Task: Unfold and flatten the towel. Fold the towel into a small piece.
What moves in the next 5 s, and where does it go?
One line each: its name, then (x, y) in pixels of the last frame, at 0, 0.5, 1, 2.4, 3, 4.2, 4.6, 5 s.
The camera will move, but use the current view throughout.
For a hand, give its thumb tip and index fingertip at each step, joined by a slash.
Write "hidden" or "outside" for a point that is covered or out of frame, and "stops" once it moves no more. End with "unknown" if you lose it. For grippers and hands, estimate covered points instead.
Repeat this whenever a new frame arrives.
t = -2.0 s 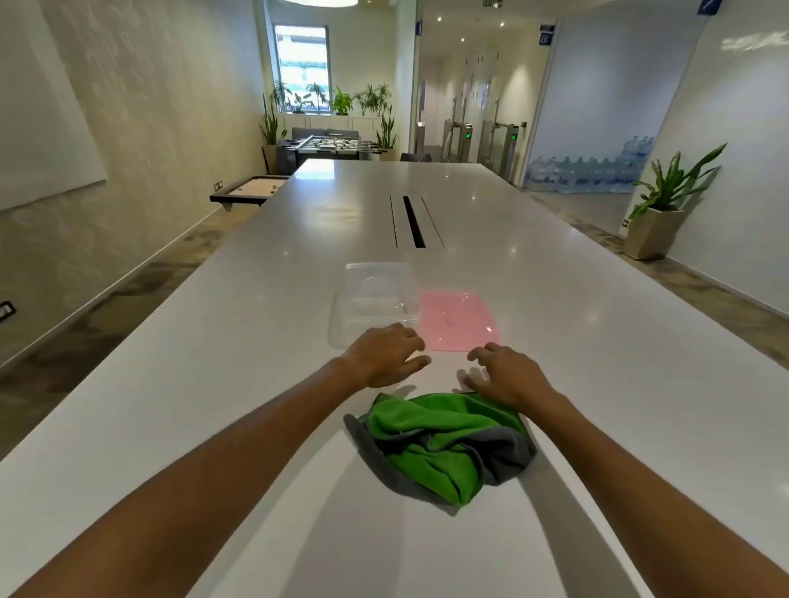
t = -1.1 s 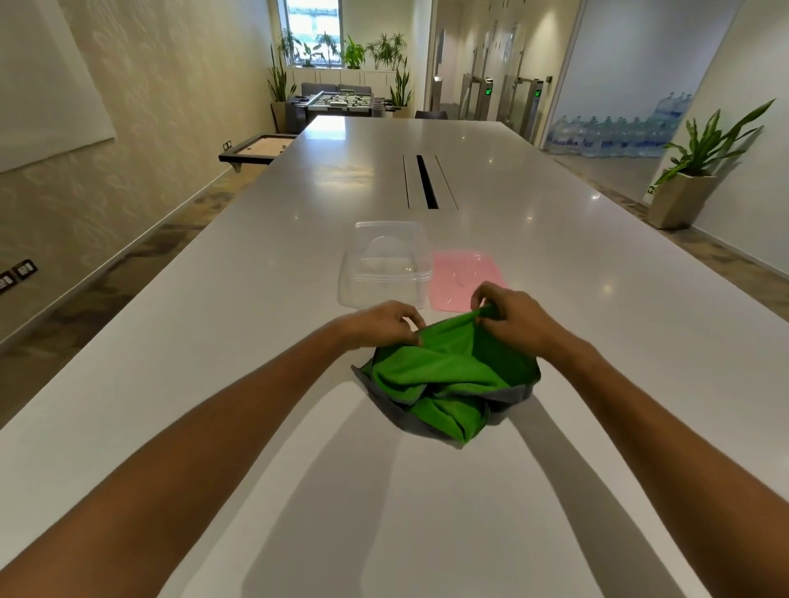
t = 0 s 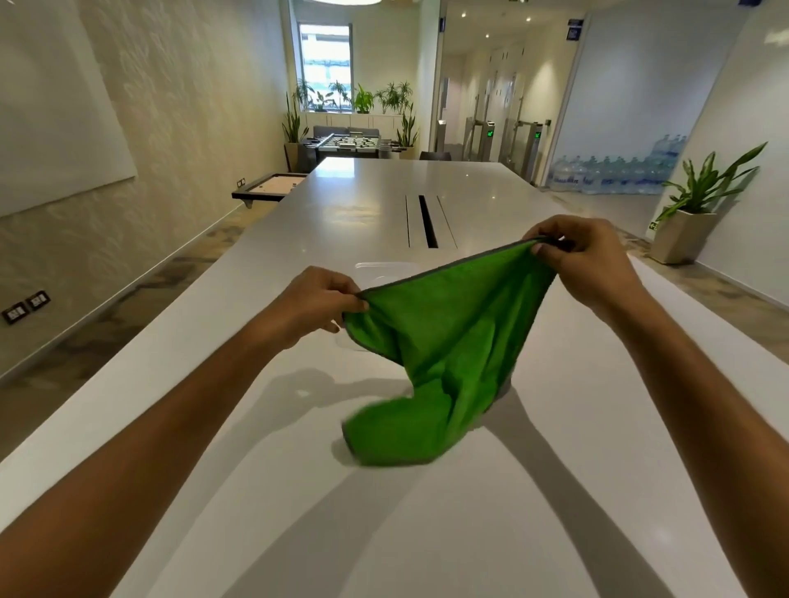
green and gray towel: (450, 345) (485, 288) (532, 242) (431, 465) (434, 466) (436, 481) stops
left hand: (361, 305)/(362, 310) (379, 191)/(387, 181) (360, 214)/(371, 205) (390, 395)/(376, 364) (332, 367)/(339, 360) (301, 439)/(304, 432) (346, 424)/(344, 423) (383, 434)/(372, 395)
right hand: (535, 242)/(521, 239) (610, 175)/(605, 161) (585, 118)/(571, 110) (465, 396)/(477, 370) (514, 373)/(503, 367) (559, 442)/(547, 434) (500, 430)/(498, 417) (404, 441)/(415, 400)

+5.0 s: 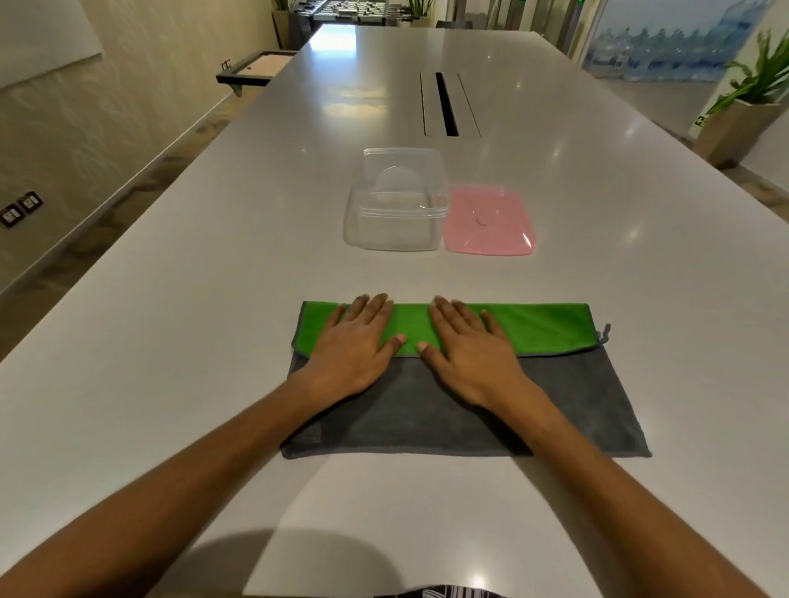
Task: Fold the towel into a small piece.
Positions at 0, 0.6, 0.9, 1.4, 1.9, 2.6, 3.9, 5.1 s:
green and gray towel: (450, 376) (456, 380) (452, 378) (452, 377) (450, 373) (445, 347) (443, 343) (450, 346)
left hand: (399, 334)/(387, 296) (372, 333)/(338, 289) (372, 401)/(373, 342) (313, 462)/(322, 441) (312, 432)/(317, 432) (328, 327)/(326, 334) (373, 344)/(342, 297) (447, 339)/(412, 294)
right hand: (422, 342)/(433, 301) (538, 328)/(569, 296) (515, 394)/(527, 346) (587, 465)/(581, 450) (590, 421)/(583, 421) (563, 333)/(560, 329) (511, 333)/(537, 301) (570, 323)/(585, 308)

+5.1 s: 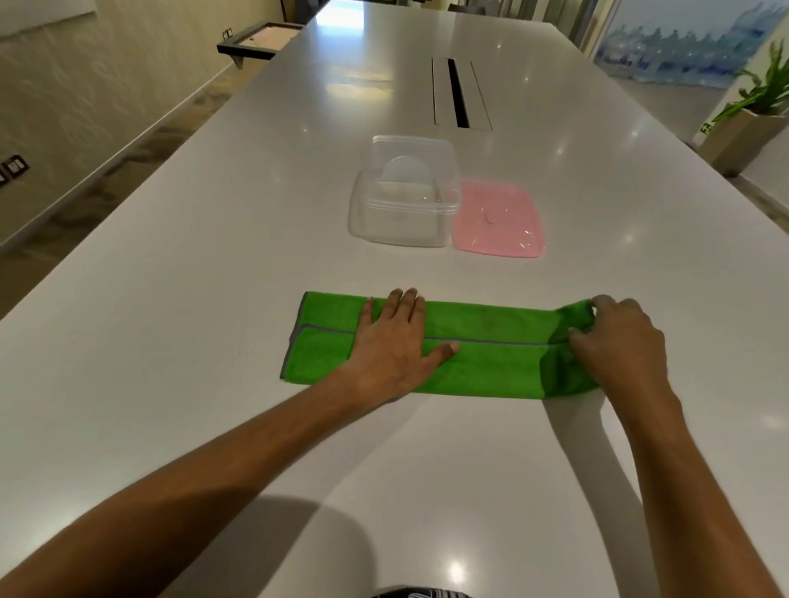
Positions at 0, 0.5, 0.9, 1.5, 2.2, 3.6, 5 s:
green and gray towel: (454, 346) (430, 345) (408, 341) (399, 344) (395, 341) (452, 347) (448, 346)
left hand: (453, 341)/(418, 291) (436, 328)/(418, 290) (402, 318)/(388, 285) (369, 319)/(334, 281) (331, 310)/(308, 291) (496, 293)/(489, 267) (379, 338)/(412, 319)
right hand: (579, 332)/(595, 317) (467, 329)/(465, 272) (424, 317)/(439, 297) (421, 342)/(429, 303) (422, 339)/(428, 303) (514, 307)/(505, 274) (503, 374)/(468, 317)

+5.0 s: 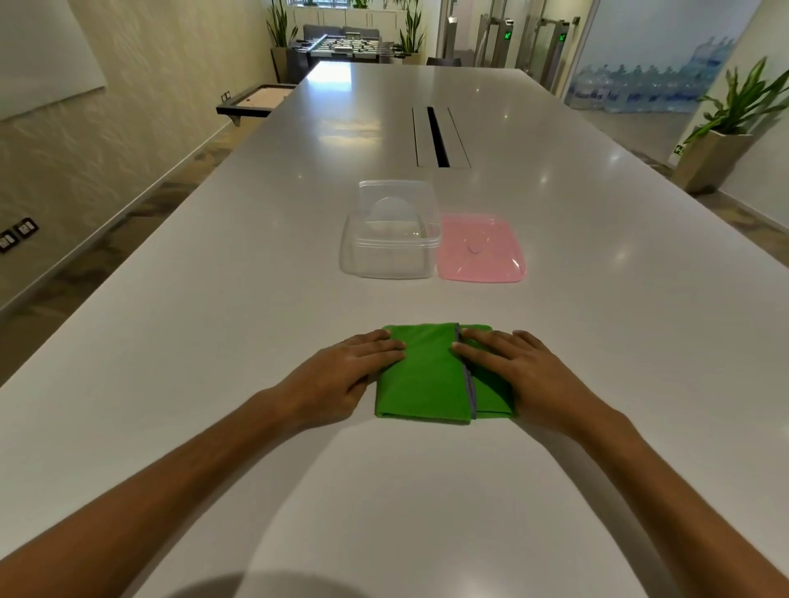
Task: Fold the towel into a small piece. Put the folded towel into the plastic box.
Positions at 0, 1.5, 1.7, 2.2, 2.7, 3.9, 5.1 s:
green and gray towel: (441, 372) (442, 398) stops
clear plastic box: (392, 228) (392, 228) (392, 228) (392, 228) (392, 228) (390, 220) (391, 256)
left hand: (371, 368)/(401, 347) (391, 367)/(353, 404) (408, 358)/(389, 346) (437, 390)/(420, 348) (372, 287)/(348, 266) (348, 227)/(347, 222) (305, 210)/(350, 233)
right hand: (493, 395)/(454, 342) (497, 367)/(480, 388) (485, 355)/(489, 335) (449, 385)/(446, 344) (489, 295)/(485, 272) (419, 164)/(411, 182) (471, 263)/(467, 254)

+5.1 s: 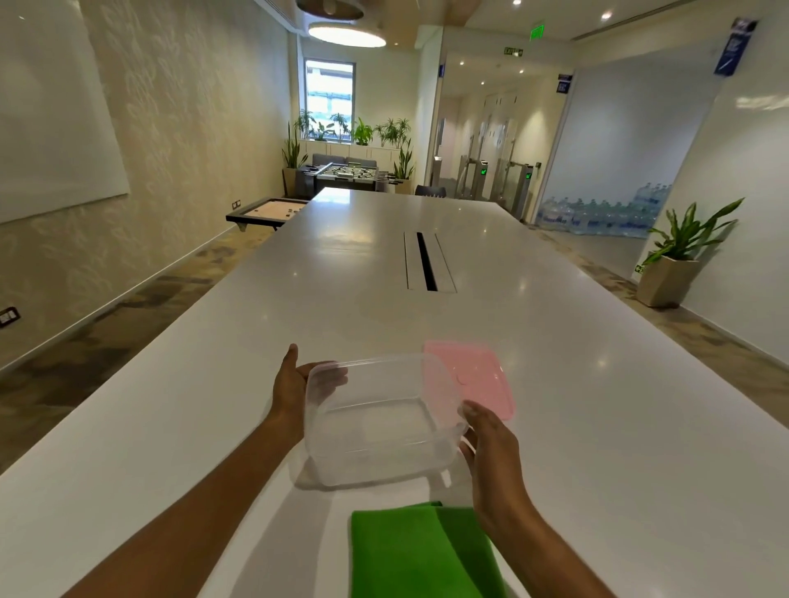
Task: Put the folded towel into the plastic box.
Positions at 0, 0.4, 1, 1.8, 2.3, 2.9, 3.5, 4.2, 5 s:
green and gray towel: (425, 557) (425, 557) (425, 557) (427, 566) (423, 562) (433, 554) (395, 401) (377, 425) (380, 437)
clear plastic box: (385, 418) (381, 427) (380, 436) stops
left hand: (300, 346)/(342, 370) (295, 350)/(341, 375) (253, 387)/(287, 400) (362, 527)/(338, 565) (399, 571)/(378, 512) (410, 545)/(415, 495) (364, 375)/(370, 364) (349, 400)/(350, 397) (343, 424)/(352, 412)
right hand: (463, 413)/(458, 401) (462, 428)/(456, 415) (478, 467)/(487, 445) (442, 536)/(486, 541) (446, 552)/(459, 525) (464, 541)/(456, 515) (422, 385)/(424, 366) (405, 403)/(404, 403) (404, 417)/(407, 417)

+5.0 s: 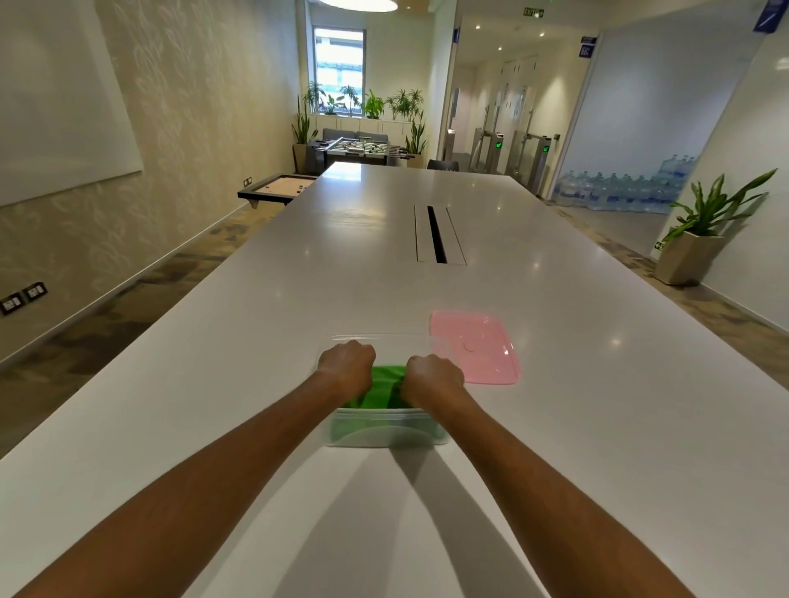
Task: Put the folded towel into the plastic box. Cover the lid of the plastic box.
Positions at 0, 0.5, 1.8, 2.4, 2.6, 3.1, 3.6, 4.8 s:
pink plastic lid: (475, 346) (475, 346) (472, 342) (476, 320) (480, 294) (453, 266) (395, 347) (391, 374)
left hand: (351, 384)/(361, 373) (395, 335)/(395, 343) (441, 317)/(432, 316) (440, 279)/(449, 285) (447, 244)/(454, 249) (381, 208)/(390, 205) (337, 297)/(345, 300) (334, 349)/(315, 375)
right hand: (410, 378)/(413, 378) (442, 338)/(442, 339) (464, 381)/(463, 367) (486, 359)/(480, 343) (491, 335)/(485, 320) (529, 263)/(538, 227) (456, 328)/(465, 309) (451, 349)/(455, 338)

